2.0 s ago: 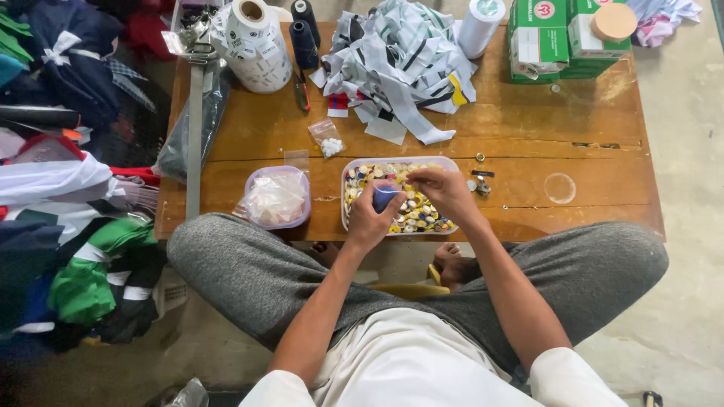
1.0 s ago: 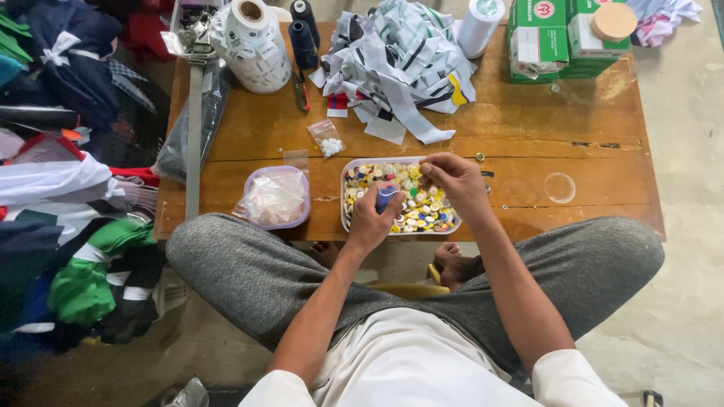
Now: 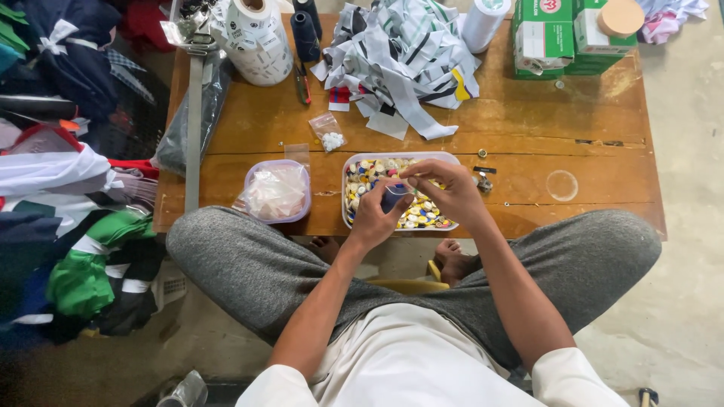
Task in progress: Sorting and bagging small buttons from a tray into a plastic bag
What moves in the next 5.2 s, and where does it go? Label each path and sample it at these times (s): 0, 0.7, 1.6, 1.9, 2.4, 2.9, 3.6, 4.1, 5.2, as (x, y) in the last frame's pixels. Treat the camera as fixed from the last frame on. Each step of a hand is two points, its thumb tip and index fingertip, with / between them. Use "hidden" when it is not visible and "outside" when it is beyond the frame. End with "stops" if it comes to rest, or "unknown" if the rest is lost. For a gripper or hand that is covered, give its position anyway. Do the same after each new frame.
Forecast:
left hand: (416, 198)/(406, 190) (412, 194)/(402, 189) (410, 202)/(400, 185) (411, 200)/(402, 183) (406, 195)/(407, 187) (407, 195)/(406, 193) (407, 195)/(407, 188) (414, 204)/(407, 195) (404, 189)/(396, 177)
right hand: (407, 181)/(404, 172) (398, 197)/(396, 184) (402, 196)/(400, 182) (405, 193)/(400, 183) (406, 193)/(400, 181) (404, 193)/(400, 182) (405, 192)/(401, 184) (407, 190)/(401, 183) (419, 180)/(417, 166)

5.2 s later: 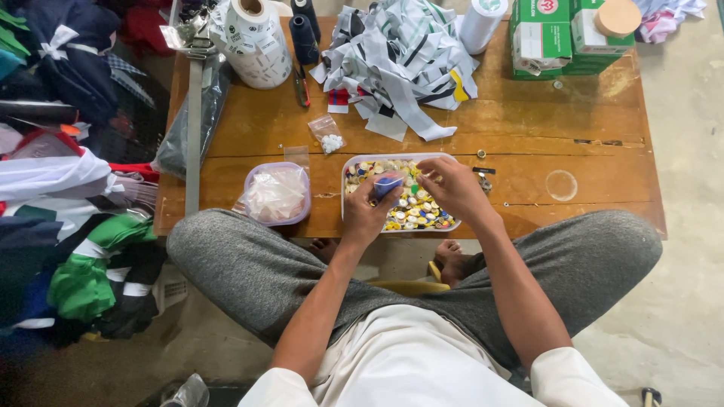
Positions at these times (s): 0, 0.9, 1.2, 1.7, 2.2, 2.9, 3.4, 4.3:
left hand: (402, 190)/(395, 177) (391, 181)/(385, 171) (396, 182)/(384, 168) (409, 192)/(401, 185) (414, 197)/(403, 187) (418, 203)/(406, 180) (410, 200)/(406, 186) (411, 202)/(409, 186)
right hand: (418, 180)/(416, 167) (424, 179)/(419, 173) (425, 186)/(418, 170) (425, 180)/(417, 172) (418, 179)/(414, 170) (406, 191)/(403, 181) (406, 195)/(397, 182) (404, 196)/(399, 186)

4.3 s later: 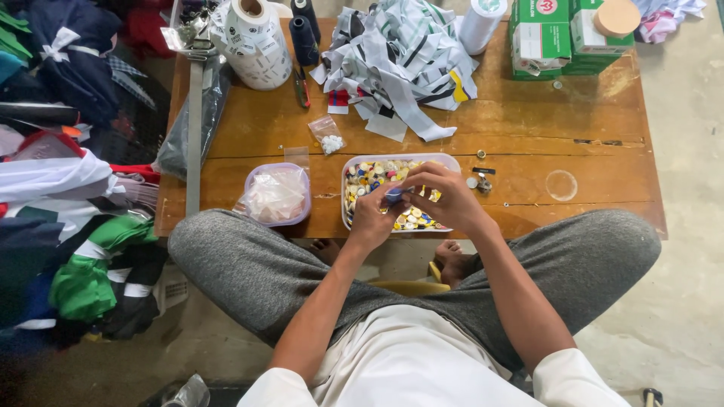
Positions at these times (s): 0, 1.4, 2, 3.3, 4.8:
left hand: (411, 203)/(409, 187) (412, 202)/(406, 191) (412, 203)/(405, 183) (404, 194)/(391, 181) (400, 191)/(384, 189)
right hand: (405, 196)/(399, 187) (406, 197)/(401, 189) (408, 192)/(404, 187) (418, 184)/(414, 174) (415, 201)/(413, 193)

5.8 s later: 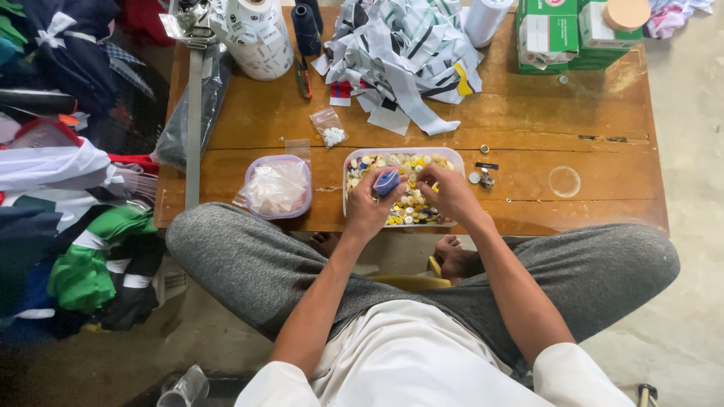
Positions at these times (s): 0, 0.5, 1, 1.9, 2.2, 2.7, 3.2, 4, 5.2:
small zip bag of blue buttons: (386, 183) (385, 182) (398, 190) (396, 192) (395, 191) (397, 188) (382, 176) (382, 184) (396, 196)
left hand: (408, 186)/(396, 171) (407, 185)/(395, 167) (418, 194)/(407, 184) (414, 193)/(409, 184) (413, 193)/(406, 186) (411, 190)/(408, 180) (397, 179)/(390, 160) (402, 183)/(394, 168) (413, 199)/(408, 184)
right hand: (418, 188)/(418, 177) (431, 166)/(424, 157) (415, 176)/(416, 163) (403, 192)/(399, 181) (404, 189)/(405, 180) (406, 183)/(404, 173) (426, 203)/(426, 199) (424, 189)/(416, 180) (402, 194)/(401, 185)

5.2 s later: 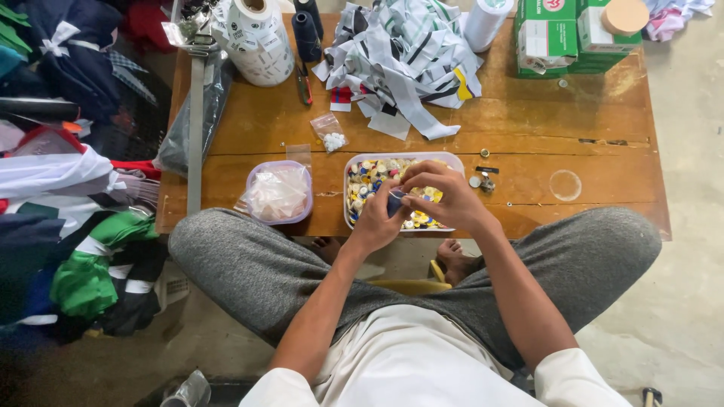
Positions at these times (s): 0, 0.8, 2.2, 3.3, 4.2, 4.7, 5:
small zip bag of blue buttons: (396, 202) (394, 194) (390, 183) (409, 98) (395, 103) (376, 153) (376, 153)
small empty clear zip bag: hidden hidden hidden hidden hidden (315, 161) (386, 196)
left hand: (414, 205)/(408, 190) (398, 186)/(399, 181) (393, 181)/(395, 174) (307, 153)/(290, 140) (289, 145)/(291, 141) (295, 154)/(298, 139) (384, 194)/(380, 171)
right hand: (402, 200)/(401, 191) (407, 186)/(407, 181) (398, 177)/(397, 170) (414, 92)/(415, 94) (406, 102)/(401, 88) (424, 121)/(421, 106) (394, 207)/(385, 196)

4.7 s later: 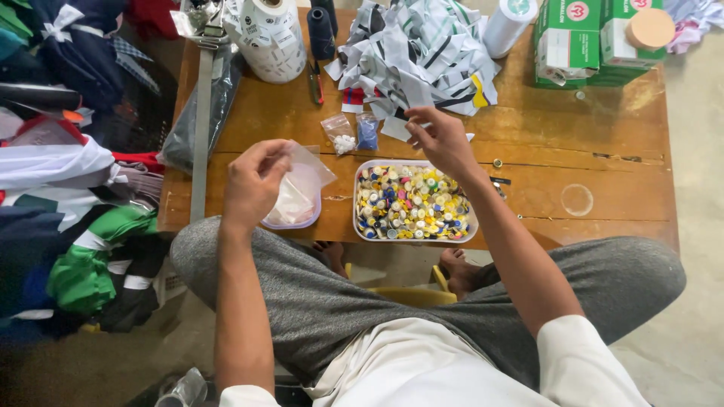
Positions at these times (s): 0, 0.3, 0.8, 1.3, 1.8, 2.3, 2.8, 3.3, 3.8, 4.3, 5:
small empty clear zip bag: (308, 167) (377, 199) (399, 202) (396, 205) (403, 223) (401, 220) (398, 222) (398, 223) (395, 223) (395, 223) (403, 205)
left hand: (288, 161)/(290, 147) (374, 197)/(369, 175) (394, 197)/(396, 193) (399, 206)/(390, 207) (407, 227)/(405, 217) (408, 226)/(405, 213) (415, 234)/(409, 209) (416, 237)/(408, 208) (411, 234)/(406, 205) (406, 228)/(414, 203) (393, 222)/(390, 188)
right hand: (412, 126)/(408, 111) (385, 209)/(376, 199) (400, 223)/(398, 218) (418, 210)/(410, 197) (416, 222)/(409, 218) (410, 225)/(411, 222) (412, 228)/(408, 226) (416, 225)/(402, 217) (424, 231)/(400, 220) (420, 231)/(402, 213) (437, 227)/(418, 198)

